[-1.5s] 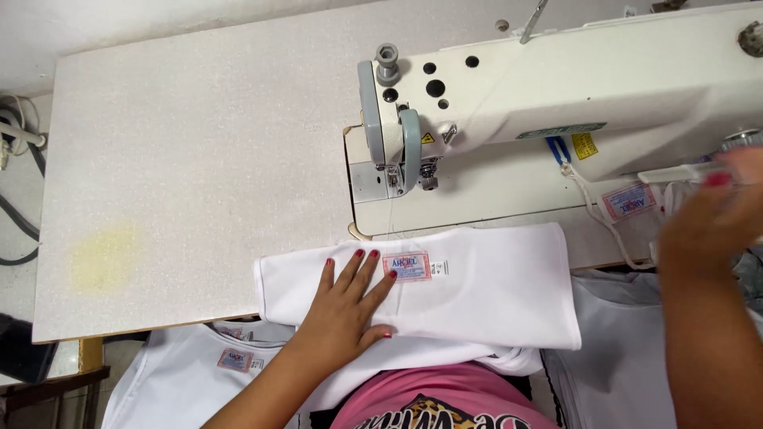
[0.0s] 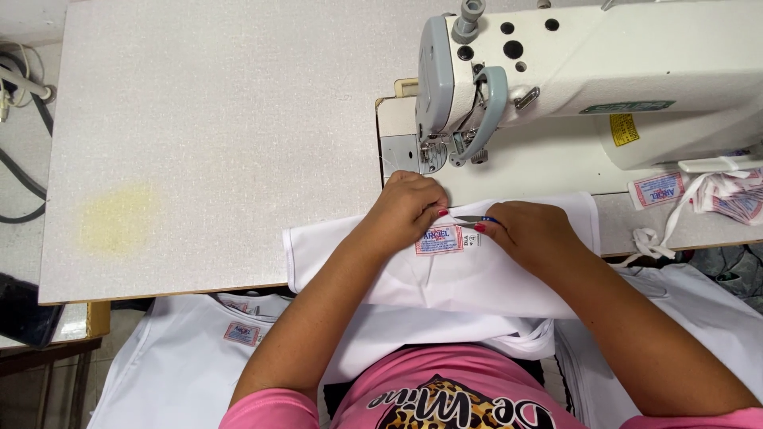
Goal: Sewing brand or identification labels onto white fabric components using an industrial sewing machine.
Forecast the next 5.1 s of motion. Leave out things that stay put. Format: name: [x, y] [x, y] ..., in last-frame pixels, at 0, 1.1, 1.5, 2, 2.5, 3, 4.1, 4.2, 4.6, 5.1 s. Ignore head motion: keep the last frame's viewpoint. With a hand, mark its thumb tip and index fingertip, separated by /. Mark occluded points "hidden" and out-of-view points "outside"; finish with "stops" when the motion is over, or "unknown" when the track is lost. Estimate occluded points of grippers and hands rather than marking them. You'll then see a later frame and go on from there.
white fabric bib: [441, 280] [426, 285] [425, 286] [430, 291] [427, 290] [426, 290] [424, 289] [426, 289] [433, 288] [429, 308]
blue thread snips on a cord: [483, 220] [436, 239] [471, 311] [482, 301] [496, 265] [470, 240] [439, 225] [437, 224] [565, 125] [565, 125]
left hand: [448, 208]/[441, 211] [429, 190]/[429, 199] [434, 198]/[428, 206] [442, 227]/[437, 228] [444, 223]/[438, 226] [441, 224]/[435, 227] [429, 193]/[431, 199] [425, 187]/[429, 194] [340, 163]/[296, 123] [295, 312]/[246, 298]
right hand: [482, 215]/[494, 229] [437, 225]/[453, 239] [469, 287]/[471, 286] [472, 276]/[474, 280] [470, 278]/[487, 262] [469, 230]/[485, 261] [433, 221]/[444, 242] [438, 216]/[451, 233] [599, 193]/[606, 171] [559, 309]/[559, 289]

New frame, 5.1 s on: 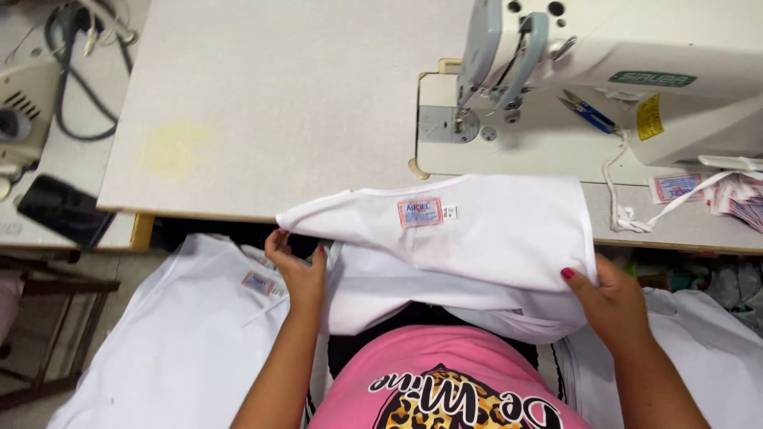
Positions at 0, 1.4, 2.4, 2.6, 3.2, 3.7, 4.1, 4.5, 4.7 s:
white fabric bib: [447, 256] outside [211, 294] stops
white fabric bib: [680, 369] [680, 369] [680, 369] [680, 369] [680, 369] [680, 369] [680, 369] [755, 345] outside
right hand: [570, 272]/[572, 258] outside/[206, 422] [520, 140]/[526, 124] [491, 184]/[489, 184] [483, 144]/[472, 132] [472, 253]/[464, 250] [606, 329]/[613, 326] [564, 312]/[569, 290] [551, 297]/[555, 277]

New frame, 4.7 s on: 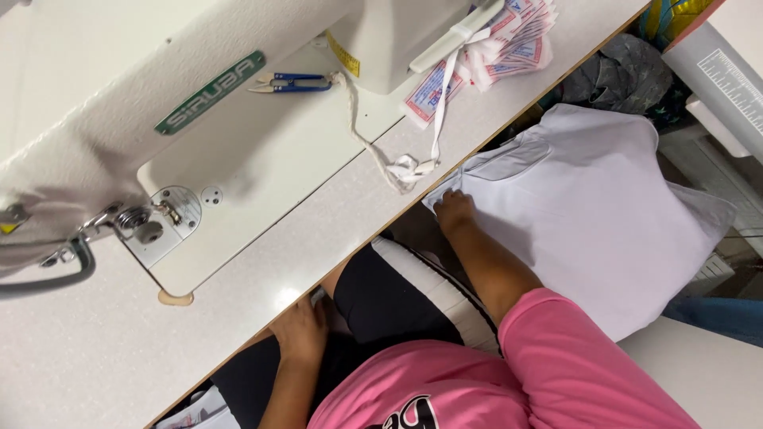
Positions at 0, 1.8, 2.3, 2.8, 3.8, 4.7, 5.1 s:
white fabric bib: [590, 214] hidden outside hidden outside outside outside
left hand: [317, 301]/[305, 289] outside outside outside outside outside outside

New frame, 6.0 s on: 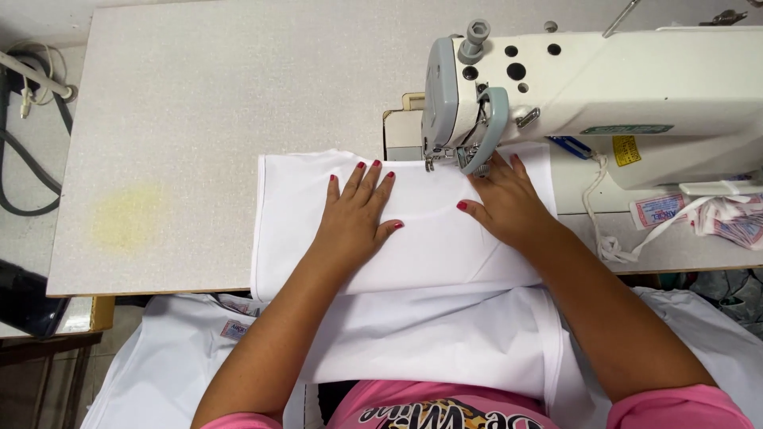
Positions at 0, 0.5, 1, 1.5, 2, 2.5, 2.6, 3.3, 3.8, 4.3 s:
red and blue brand label: [658, 211] [658, 211] [654, 207] [680, 192] [667, 206] [624, 216] [630, 215] [438, 256] [420, 276] [427, 263]
left hand: [403, 218]/[392, 176] [492, 382]/[506, 345] [473, 371]/[486, 347] [499, 301]/[505, 298] [479, 308]/[483, 308] [615, 226]/[636, 200] [623, 212]/[633, 201] [448, 281]/[453, 267] [413, 262]/[409, 262] [419, 259]/[422, 249]
right hand: [456, 200]/[466, 170] [630, 222]/[645, 209] [657, 215]/[657, 217] [715, 213]/[705, 205] [676, 214]/[677, 205] [640, 213]/[641, 211] [641, 218]/[654, 206] [453, 262]/[443, 243] [434, 261]/[453, 264] [433, 265]/[431, 251]

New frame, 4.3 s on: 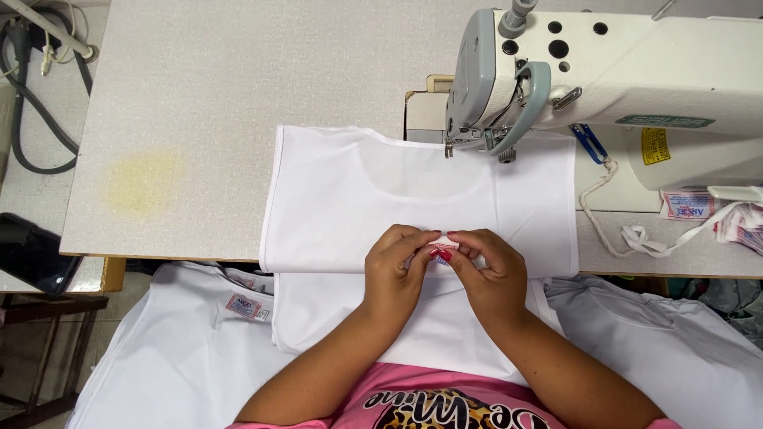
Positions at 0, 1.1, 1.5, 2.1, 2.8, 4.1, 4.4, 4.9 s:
red and blue brand label: [441, 250] [430, 185] [434, 174] [426, 167] [433, 158] [429, 163] stops
left hand: [434, 244]/[438, 235] [440, 174]/[437, 170] [428, 168]/[428, 162] [422, 211]/[414, 175] [426, 216]/[422, 172] [456, 268]/[452, 253] [446, 261]/[450, 260] [449, 267]/[449, 273]
right hand: [447, 251]/[446, 238] [463, 190]/[450, 183] [461, 194]/[444, 184] [460, 197]/[441, 177] [523, 154]/[516, 151] [474, 272]/[474, 251] [476, 264]/[473, 262] [470, 265]/[463, 249]

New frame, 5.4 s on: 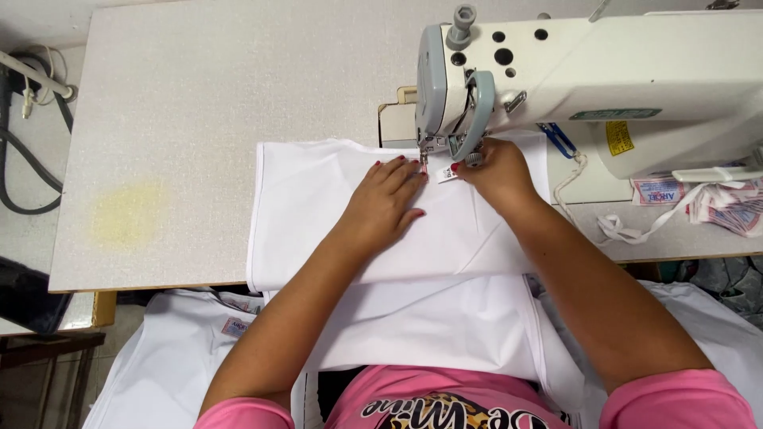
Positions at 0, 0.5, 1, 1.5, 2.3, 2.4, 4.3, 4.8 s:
white fabric bib: [405, 262] [401, 259] [402, 258] [404, 259] [401, 247] [402, 245] [399, 257] [408, 254]
red and blue brand label: [405, 168] [402, 167] [402, 168] [403, 168] [401, 154] [401, 150] [403, 163] [403, 163]
small white size tag: [447, 174] [433, 169] [436, 170] [436, 170] [435, 156] [434, 152] [434, 166] [435, 164]
left hand: [422, 205]/[421, 176] [425, 212]/[423, 177] [422, 215]/[422, 178] [422, 216]/[423, 180] [420, 203]/[419, 163] [419, 199]/[419, 160] [418, 214]/[428, 174] [421, 211]/[429, 173]
right hand: [455, 165]/[468, 163] [438, 164]/[446, 153] [557, 173]/[561, 162] [683, 189]/[707, 166] stops

